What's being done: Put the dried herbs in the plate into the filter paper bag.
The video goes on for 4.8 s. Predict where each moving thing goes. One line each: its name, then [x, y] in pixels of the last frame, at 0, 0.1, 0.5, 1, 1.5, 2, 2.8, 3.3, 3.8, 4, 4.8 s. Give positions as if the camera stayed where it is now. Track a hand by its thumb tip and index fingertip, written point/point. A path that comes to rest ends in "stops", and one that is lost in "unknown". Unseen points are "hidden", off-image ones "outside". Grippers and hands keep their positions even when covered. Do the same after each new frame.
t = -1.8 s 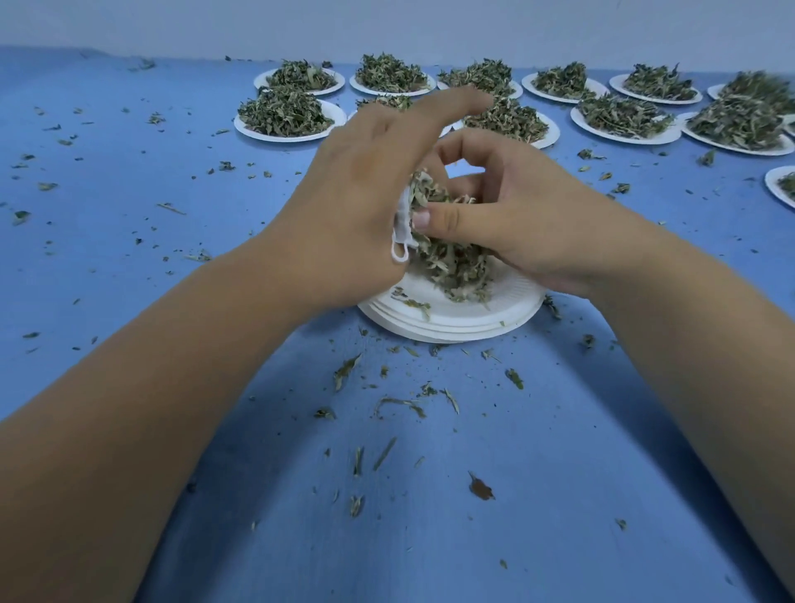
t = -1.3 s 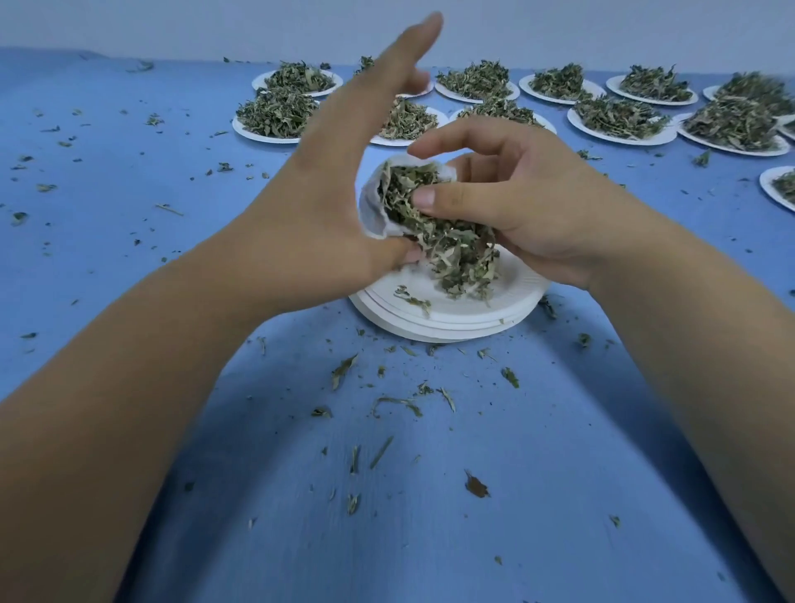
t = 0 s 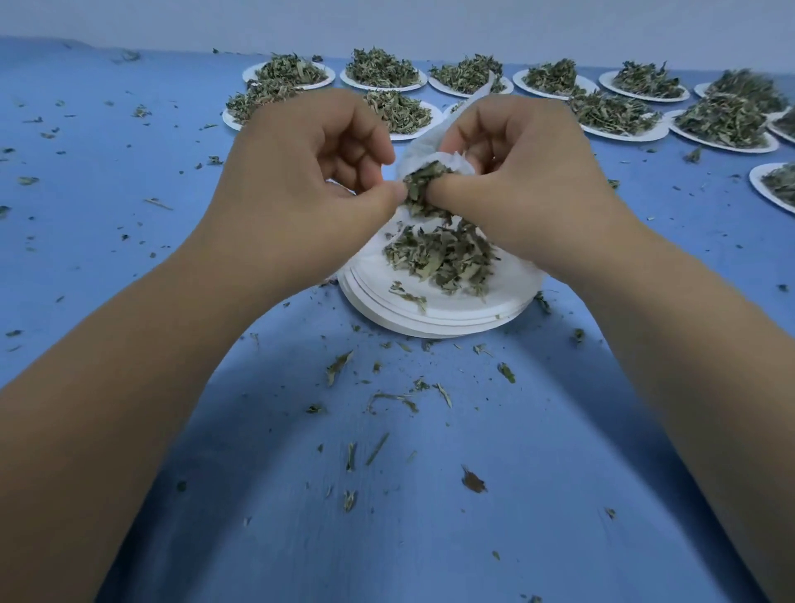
white drawstring filter bag: [435, 155] [423, 159] [417, 167] [422, 173] [384, 182] [407, 191] [311, 155] [378, 216] [379, 215] [381, 215] [337, 173]
bunch of dried herbs: [440, 242] [438, 245] [437, 247] [441, 263] [441, 263] [441, 263] [441, 263] [434, 294] [431, 299] [453, 315] [393, 110]
left hand: [398, 186]/[393, 167] [401, 196]/[389, 183] [402, 192]/[361, 235] [438, 199]/[385, 242] [372, 181]/[329, 213] [423, 204]/[388, 228] [358, 188]/[318, 142] [374, 232]/[364, 232] [356, 232]/[357, 230] [357, 232]/[360, 229] [353, 188]/[317, 201]
right hand: [423, 183]/[438, 169] [420, 184]/[432, 169] [421, 189]/[433, 173] [454, 181]/[443, 169] [414, 179]/[411, 153] [406, 184]/[405, 177] [389, 204]/[386, 186] [399, 326]/[398, 289] [390, 303]/[399, 285] [402, 294]/[423, 310] [337, 110]/[366, 119]

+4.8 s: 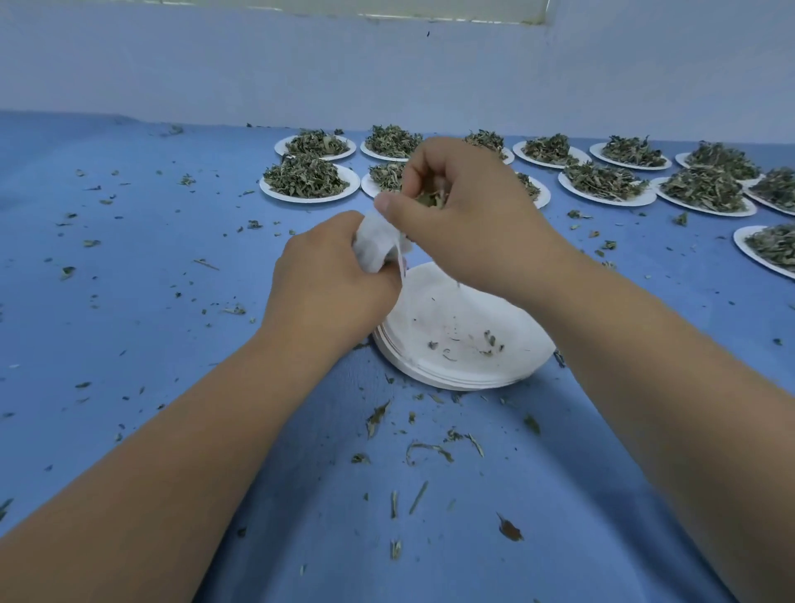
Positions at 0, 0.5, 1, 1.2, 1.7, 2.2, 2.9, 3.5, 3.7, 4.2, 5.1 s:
white drawstring filter bag: [376, 244] [404, 259] [409, 271] [411, 272] [401, 271] [391, 270] [408, 263] [413, 272] [420, 269] [421, 270] [405, 290]
bunch of dried herbs: [431, 199] [439, 250] [470, 272] [486, 264] [471, 288] [438, 306] [446, 323] [446, 323] [445, 313] [476, 276] [431, 286]
left hand: [389, 255]/[359, 267] [397, 265]/[377, 271] [387, 278]/[388, 264] [400, 280]/[393, 276] [403, 293]/[407, 229] [383, 303]/[427, 216] [414, 268]/[430, 234] [395, 247]/[396, 237] [410, 241]/[402, 232] [399, 245]/[405, 230] [407, 250]/[410, 250]
right hand: [382, 196]/[407, 204] [430, 216]/[413, 242] [421, 268]/[426, 258] [421, 264]/[433, 259] [466, 282]/[410, 262] [428, 276]/[429, 246] [427, 258]/[435, 245] [430, 251]/[436, 244] [424, 341]/[440, 306] [466, 285]/[464, 274] [436, 274]/[418, 261]

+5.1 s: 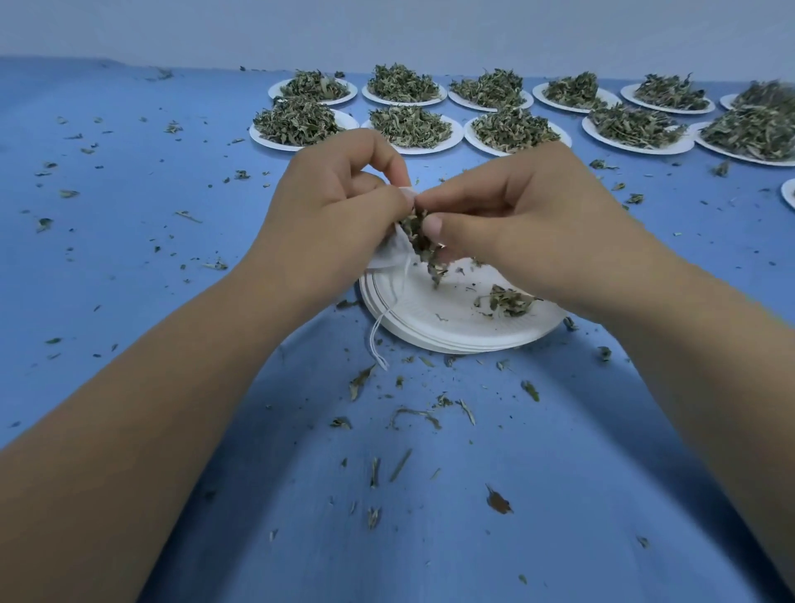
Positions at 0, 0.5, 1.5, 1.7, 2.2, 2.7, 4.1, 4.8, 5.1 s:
white drawstring filter bag: [395, 242] [412, 246] [428, 218] [430, 222] [439, 228] [439, 226] [402, 240] [418, 205] [410, 179]
bunch of dried herbs: [422, 236] [507, 303] [507, 303] [507, 303] [499, 301] [502, 352] hidden [418, 207] [426, 162]
left hand: [398, 195]/[400, 196] [416, 220]/[418, 217] [393, 196]/[399, 195] [399, 201]/[406, 202] [413, 227]/[418, 228] [410, 229]/[419, 231] [397, 202]/[404, 199] [383, 185]/[389, 186] [385, 141]/[386, 136]
right hand: [429, 224]/[408, 208] [414, 223]/[433, 202] [456, 257]/[449, 258] [443, 247]/[450, 275] [506, 316]/[455, 294] [530, 343]/[491, 346] [429, 220]/[404, 216] [472, 181]/[426, 156] [412, 255]/[412, 139]

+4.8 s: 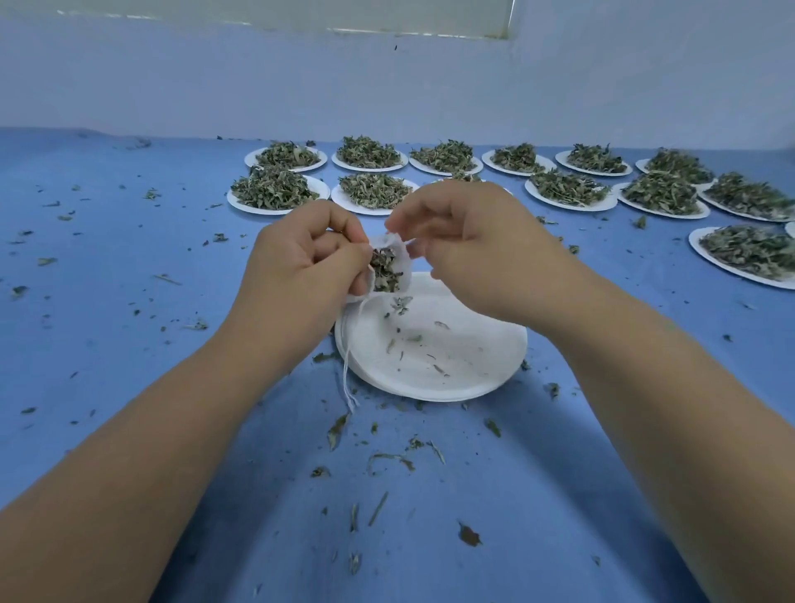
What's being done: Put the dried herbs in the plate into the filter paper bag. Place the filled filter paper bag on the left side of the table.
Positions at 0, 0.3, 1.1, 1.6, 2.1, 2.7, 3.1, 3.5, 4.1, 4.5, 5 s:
white drawstring filter bag: [385, 269] [376, 248] [27, 142] outside outside outside outside outside hidden hidden hidden
bunch of dried herbs: [385, 269] [390, 234] hidden hidden hidden hidden hidden hidden hidden hidden hidden
left hand: [354, 250]/[359, 252] [355, 216]/[355, 215] [34, 134]/[71, 141] outside outside outside outside outside/[6, 92] [416, 166]/[440, 146] [343, 219]/[332, 192] [332, 217]/[324, 196]
right hand: [430, 245]/[390, 227] [382, 310]/[378, 212] [28, 151]/[81, 149] outside outside outside outside [14, 110]/[15, 98] [435, 170]/[435, 154] [387, 195]/[388, 178] [393, 190]/[388, 180]

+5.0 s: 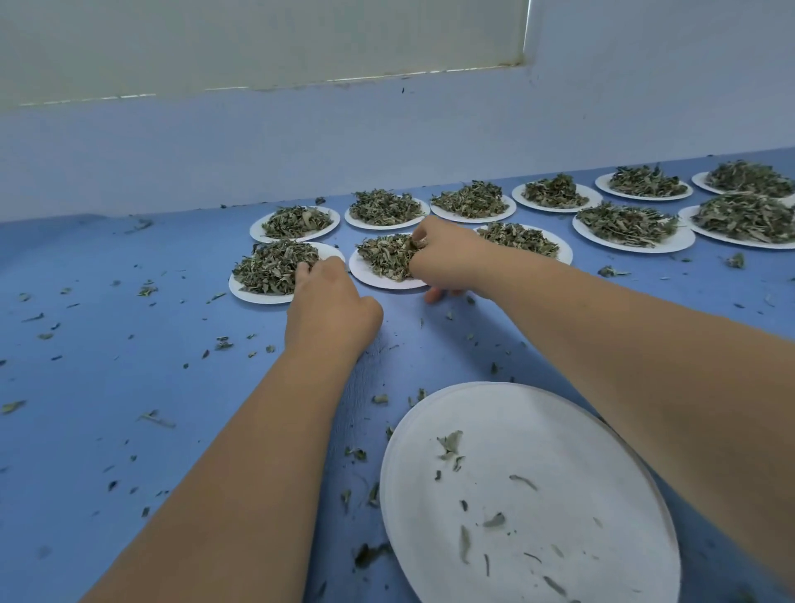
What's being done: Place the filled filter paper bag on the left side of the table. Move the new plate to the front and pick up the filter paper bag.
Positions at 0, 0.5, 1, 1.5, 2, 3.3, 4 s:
paper plate heaped with herbs: [391, 260] [397, 260] [400, 261] [434, 269] [492, 406] [478, 448] [478, 448]
left hand: [354, 301]/[341, 274] [364, 298]/[356, 270] [343, 288]/[342, 287] [361, 273]/[355, 267] [367, 410]/[362, 410] [394, 400]/[428, 421] [652, 364]/[609, 340]
right hand: [423, 259]/[414, 245] [439, 235]/[441, 219] [458, 235]/[459, 230] [506, 251]/[509, 248] [592, 355]/[596, 368] [568, 408]/[553, 376] [665, 338]/[630, 326]

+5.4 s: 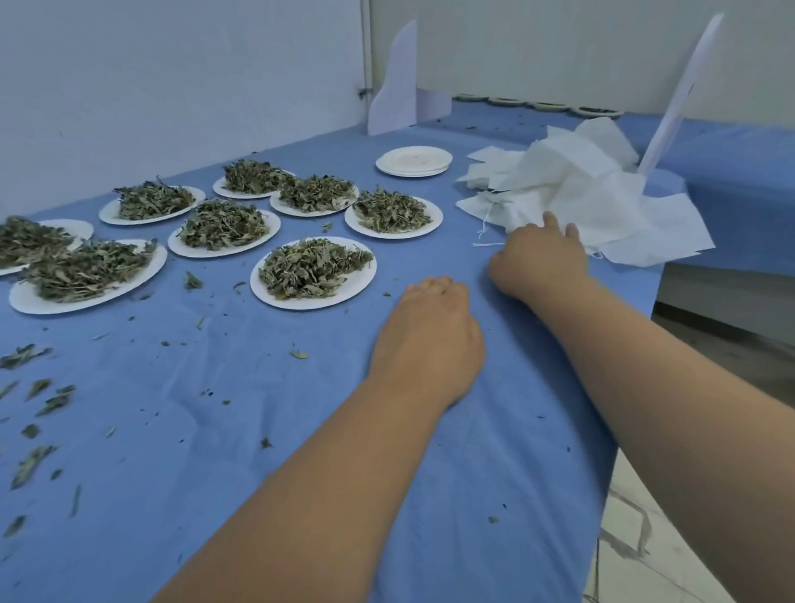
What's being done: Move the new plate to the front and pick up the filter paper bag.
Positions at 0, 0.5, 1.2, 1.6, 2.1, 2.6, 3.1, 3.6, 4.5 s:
white drawstring filter bag: [503, 209] [480, 215] [424, 253] [257, 309] hidden hidden hidden hidden hidden
left hand: [455, 305]/[457, 301] [450, 304]/[456, 281] [422, 222]/[425, 249] [189, 229]/[226, 222] unknown
right hand: [510, 258]/[514, 255] [510, 236]/[494, 230] [428, 238]/[427, 228] [260, 252]/[222, 220] unknown

